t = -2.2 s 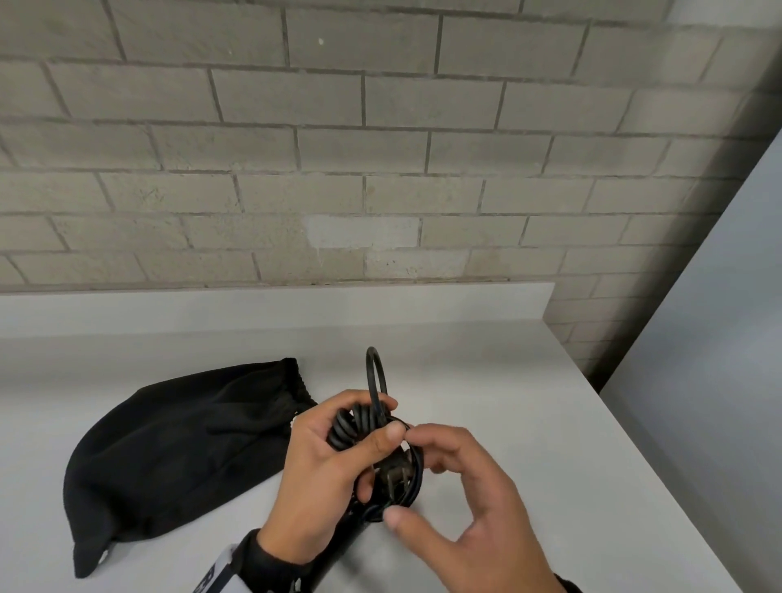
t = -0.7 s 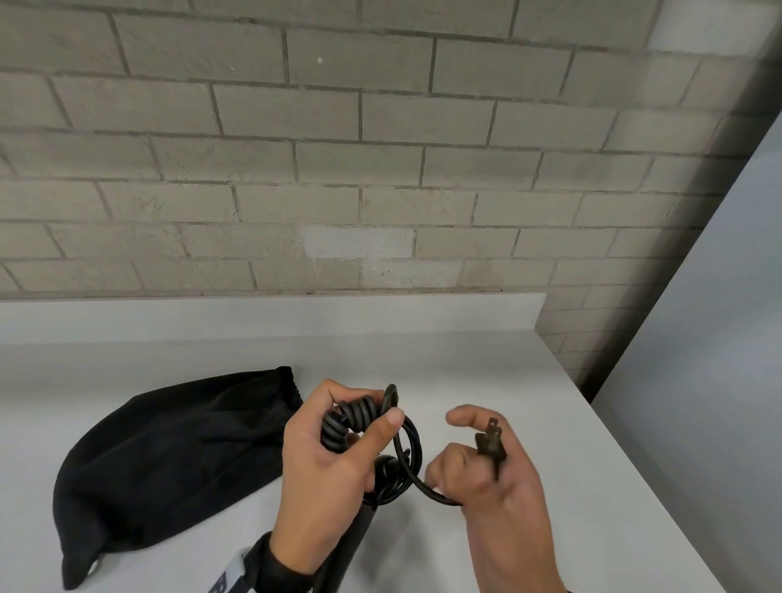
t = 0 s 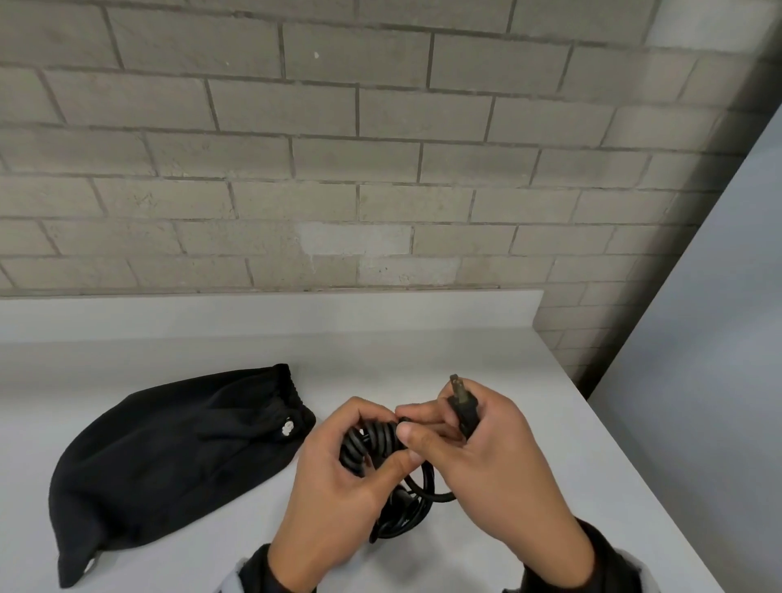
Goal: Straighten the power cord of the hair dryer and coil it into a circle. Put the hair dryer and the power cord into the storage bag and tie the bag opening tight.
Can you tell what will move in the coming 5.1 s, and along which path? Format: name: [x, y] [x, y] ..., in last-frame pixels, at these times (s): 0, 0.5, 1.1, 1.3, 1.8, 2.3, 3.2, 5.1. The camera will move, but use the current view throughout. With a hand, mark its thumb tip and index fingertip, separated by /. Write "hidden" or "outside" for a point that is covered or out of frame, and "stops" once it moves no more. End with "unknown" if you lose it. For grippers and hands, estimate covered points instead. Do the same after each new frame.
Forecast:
black hair dryer: [319, 573] [319, 573] [319, 573] [319, 573] [319, 573] [319, 573] [319, 573] [500, 407]
black coiled power cord: [389, 471] [380, 462] [373, 479] [373, 484] [368, 470] [371, 473] [391, 460] [409, 554]
left hand: [427, 451]/[402, 433] [413, 444]/[404, 410] [417, 488]/[399, 445] [414, 482]/[398, 447] [400, 460]/[392, 428] [404, 455]/[392, 428] [419, 447]/[407, 420] [403, 581]/[421, 592]
right hand: [401, 430]/[424, 436] [454, 436]/[450, 417] [466, 333]/[462, 335] [451, 366]/[457, 348] [401, 432]/[383, 454] [400, 442]/[382, 440] [392, 532]/[407, 468] [458, 433]/[448, 433]

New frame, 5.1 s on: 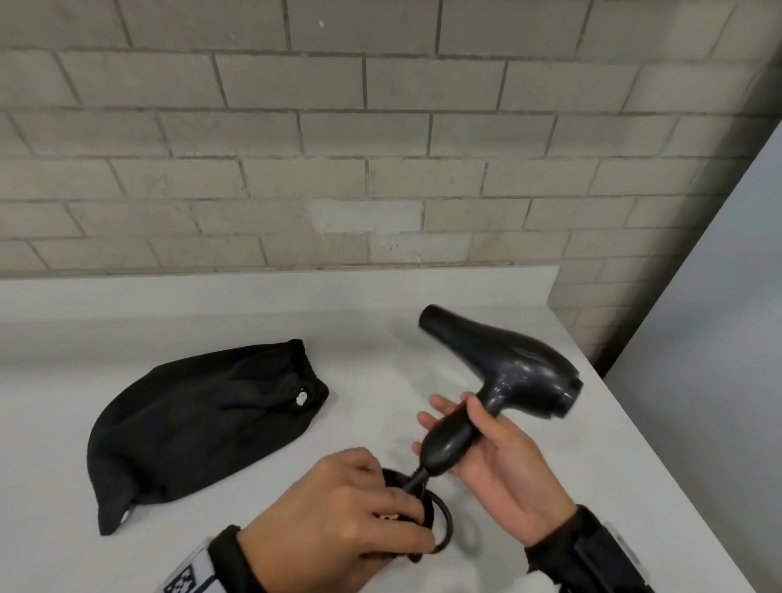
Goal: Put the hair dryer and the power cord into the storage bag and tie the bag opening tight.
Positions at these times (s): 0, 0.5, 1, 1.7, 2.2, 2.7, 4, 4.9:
black hair dryer: [503, 373] [524, 375] [500, 397] [489, 358] [414, 398] [373, 412] [383, 440] hidden
black coiled power cord: [413, 511] [405, 486] [437, 546] [428, 529] hidden hidden [405, 514] [354, 492]
black drawstring storage bag: [202, 422] [202, 422] [188, 404] [231, 416] [245, 413] [277, 403] [334, 409] [331, 402]
left hand: [407, 535]/[425, 545] [383, 516]/[389, 506] [322, 369]/[287, 383] [301, 405]/[325, 392] [323, 396]/[336, 359] [339, 383]/[375, 361] [347, 501]/[351, 500] [380, 534]/[347, 472]
right hand: [464, 401]/[454, 401] [476, 419]/[474, 397] [480, 448]/[473, 440] [472, 421]/[460, 414] [413, 459]/[407, 455] [366, 474]/[359, 471] [395, 454]/[373, 441] [368, 470]/[355, 448]

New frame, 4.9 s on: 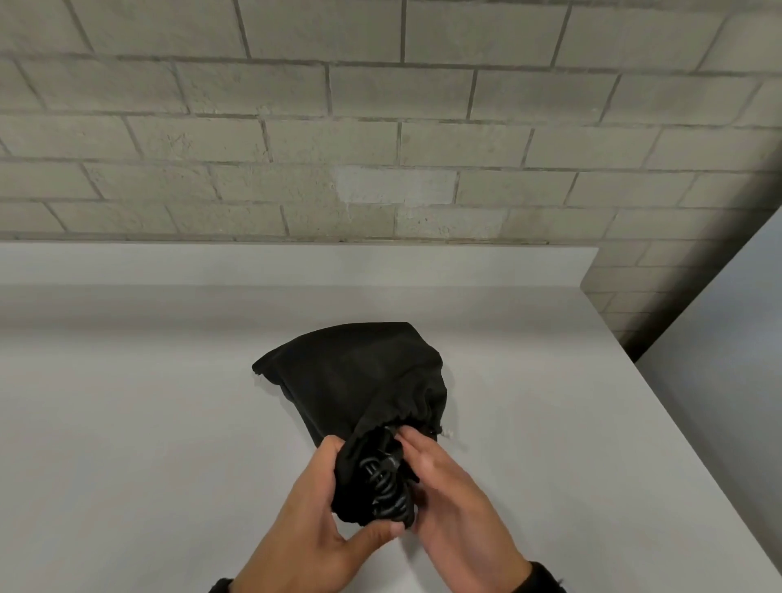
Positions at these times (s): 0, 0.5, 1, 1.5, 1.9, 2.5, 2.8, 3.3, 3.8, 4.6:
black drawstring storage bag: [363, 389] [362, 386] [355, 415] [356, 429] [358, 432] [382, 467] [387, 477] [384, 464] [344, 398] [306, 336]
left hand: [416, 531]/[378, 461] [388, 503]/[380, 510] [353, 546]/[360, 526] [363, 569]/[327, 535] [330, 583]/outside outside outside/[246, 566] [365, 450]/[333, 432] [330, 366]/[321, 346] [273, 299]/[268, 315]
right hand: [403, 463]/[385, 435] [378, 452]/[379, 418] [353, 484]/[356, 483] [462, 467]/[469, 440] [455, 481]/[456, 485] outside outside [446, 412]/[457, 395] [376, 361]/[393, 342] [345, 317]/[368, 315]

